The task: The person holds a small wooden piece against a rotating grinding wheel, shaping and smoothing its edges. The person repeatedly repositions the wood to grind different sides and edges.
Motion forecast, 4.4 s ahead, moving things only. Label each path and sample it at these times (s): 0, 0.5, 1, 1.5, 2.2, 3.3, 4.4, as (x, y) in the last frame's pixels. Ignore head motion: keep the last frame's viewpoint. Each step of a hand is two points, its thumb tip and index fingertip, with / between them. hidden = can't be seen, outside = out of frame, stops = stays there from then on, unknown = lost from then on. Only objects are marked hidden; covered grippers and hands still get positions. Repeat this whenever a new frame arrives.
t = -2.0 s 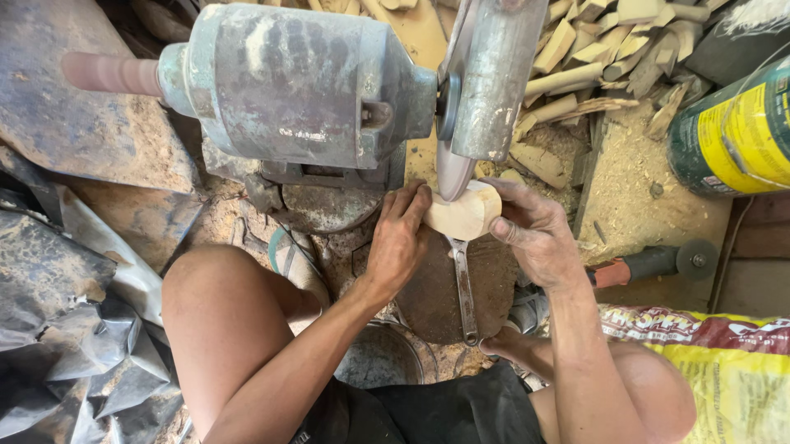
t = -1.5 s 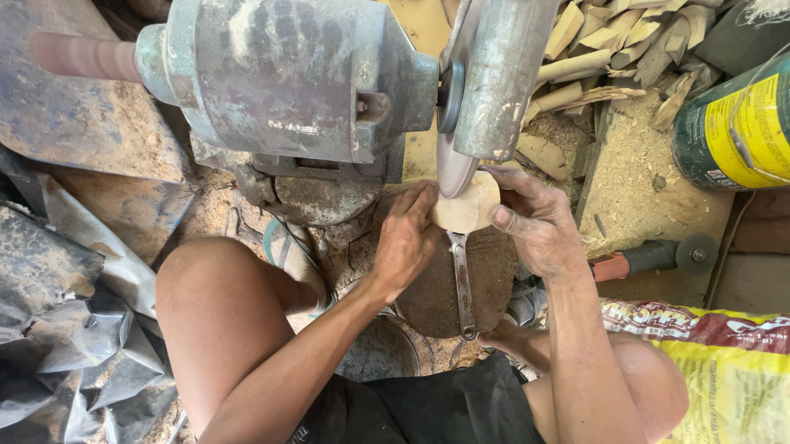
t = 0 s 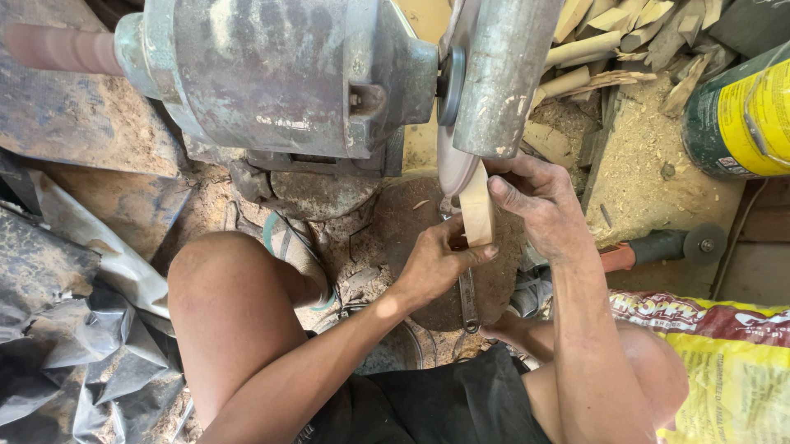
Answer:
left hand: (493, 255)/(482, 223) (502, 260)/(499, 240) (500, 254)/(494, 242) (495, 282)/(490, 243) (496, 267)/(493, 250) (481, 252)/(483, 237) (481, 259)/(490, 243)
right hand: (491, 187)/(480, 165) (489, 176)/(480, 153) (492, 168)/(485, 152) (496, 246)/(495, 158) (486, 200)/(481, 145) (486, 170)/(486, 136) (484, 160)/(481, 131)

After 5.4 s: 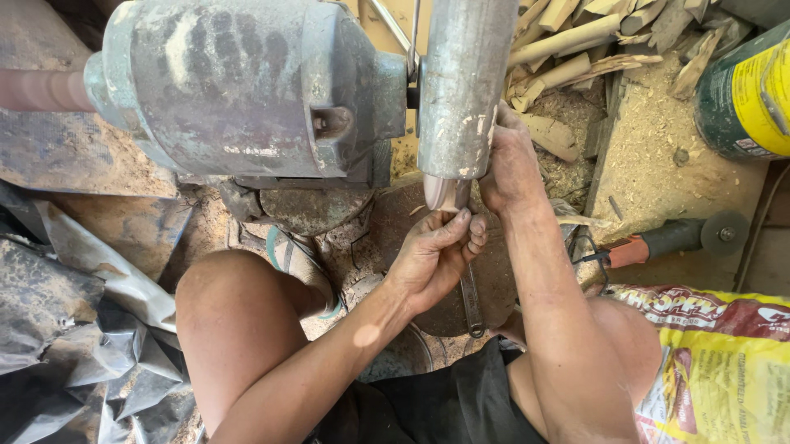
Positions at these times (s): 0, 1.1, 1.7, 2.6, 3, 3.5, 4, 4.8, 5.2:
curved pale wooden handle piece: (452, 191) (443, 195) (448, 208) (467, 220) (460, 214) (462, 220) (469, 231) (457, 218) (459, 219)
left hand: (463, 213)/(469, 213) (459, 229)/(466, 226) (450, 247)/(475, 252) (473, 269)/(456, 221) (485, 271)/(477, 239) (486, 275)/(482, 255) (420, 238)/(424, 203) (427, 227)/(425, 193) (447, 241)/(446, 206)
right hand: (470, 122)/(464, 95) (462, 140)/(480, 96) (452, 183)/(471, 122) (488, 242)/(479, 174) (468, 221)/(459, 165) (468, 196)/(463, 161) (507, 252)/(498, 202) (486, 227)/(479, 192) (483, 221)/(475, 190)

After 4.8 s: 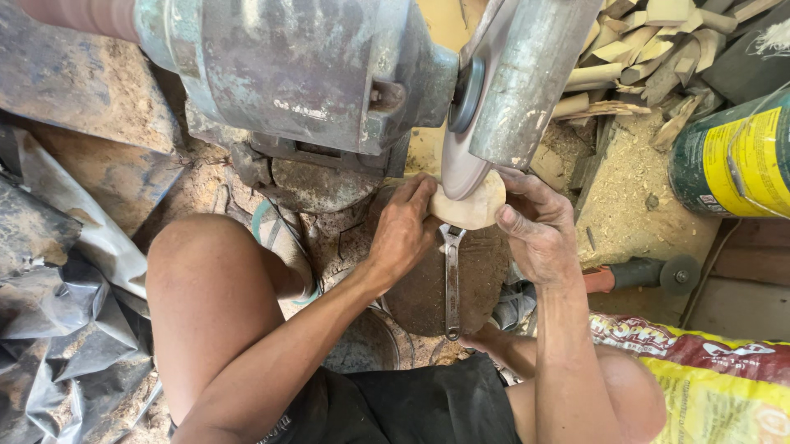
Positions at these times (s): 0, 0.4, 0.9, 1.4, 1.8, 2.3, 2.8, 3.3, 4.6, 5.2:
curved pale wooden handle piece: (469, 206) (470, 208) (473, 211) (478, 214) (478, 218) (459, 265) (473, 268) (481, 242) (482, 268) (480, 232)
left hand: (433, 213)/(438, 181) (450, 230)/(454, 197) (480, 253)/(469, 223) (492, 268)/(477, 242) (491, 272)/(479, 253) (427, 239)/(432, 219) (460, 261)/(469, 251) (497, 281)/(505, 271) (480, 261)/(488, 234) (501, 266)/(504, 261)
right hand: (503, 213)/(501, 180) (499, 209)/(494, 180) (500, 198)/(493, 176) (499, 190)/(492, 169) (506, 176)/(494, 166) (493, 277)/(477, 261) (515, 248)/(489, 234) (503, 214)/(496, 189) (502, 295)/(497, 253) (493, 206)/(487, 175)

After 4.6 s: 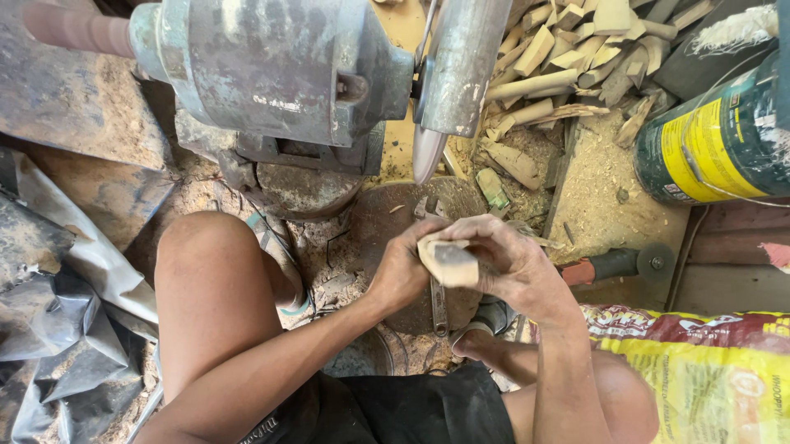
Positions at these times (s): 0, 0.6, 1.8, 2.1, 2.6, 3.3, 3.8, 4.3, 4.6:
curved pale wooden handle piece: (448, 259) (445, 227) (441, 210) (444, 198) (440, 214) (442, 202) (446, 194) stops
left hand: (449, 255)/(455, 230) (466, 256)/(472, 254) (459, 234)/(465, 234) (457, 216)/(463, 221) (458, 239)/(465, 236) (460, 234)/(460, 223) (469, 230)/(472, 233) (462, 232)/(473, 245) (462, 223)/(468, 240)
right hand: (462, 278)/(455, 239) (452, 199)/(447, 174) (452, 174)/(450, 151) (454, 159)/(452, 142) (447, 180)/(445, 158) (452, 161)/(449, 145) (468, 151)/(465, 129) (445, 172)/(442, 143) (448, 159)/(446, 138)

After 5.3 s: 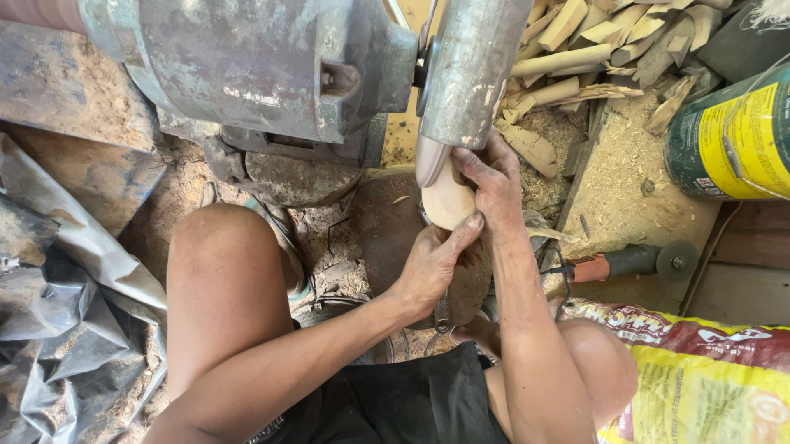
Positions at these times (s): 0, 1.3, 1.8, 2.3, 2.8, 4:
curved pale wooden handle piece: (447, 189) (455, 169) (455, 169) (461, 161) (457, 171) (463, 162)
left hand: (472, 221)/(477, 241) (470, 204)/(482, 226) (473, 197)/(478, 213) (465, 192)/(467, 211) (472, 198)/(478, 218) (458, 201)/(461, 218)
right hand: (456, 152)/(457, 125) (469, 149)/(463, 122) (466, 140)/(457, 117) (479, 136)/(475, 120) (467, 141)/(459, 119) (484, 141)/(477, 125)

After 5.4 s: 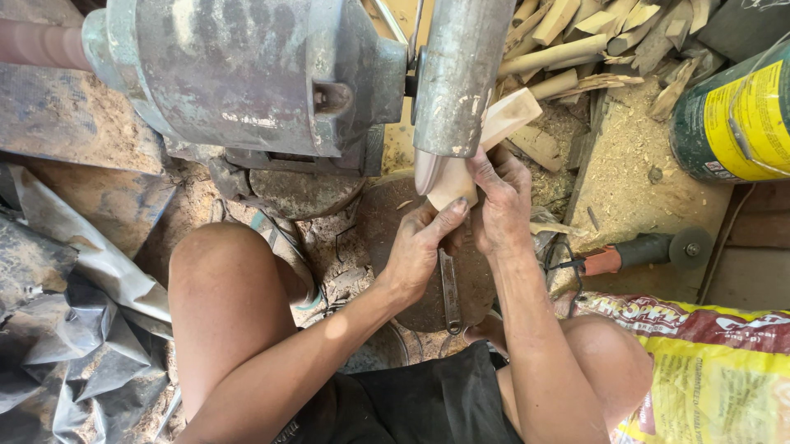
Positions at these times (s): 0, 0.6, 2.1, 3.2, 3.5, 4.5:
curved pale wooden handle piece: (460, 166) (463, 166) (491, 248) (478, 240) (469, 232) (449, 200)
left hand: (459, 205)/(462, 221) (456, 204)/(458, 217) (453, 238)/(464, 219) (472, 276)/(472, 254) (471, 263)/(465, 247) (457, 230)/(447, 240)
right hand: (477, 150)/(466, 137) (480, 155)/(468, 141) (515, 269)/(511, 247) (504, 230)/(491, 207) (492, 223)/(485, 196) (466, 188)/(459, 167)

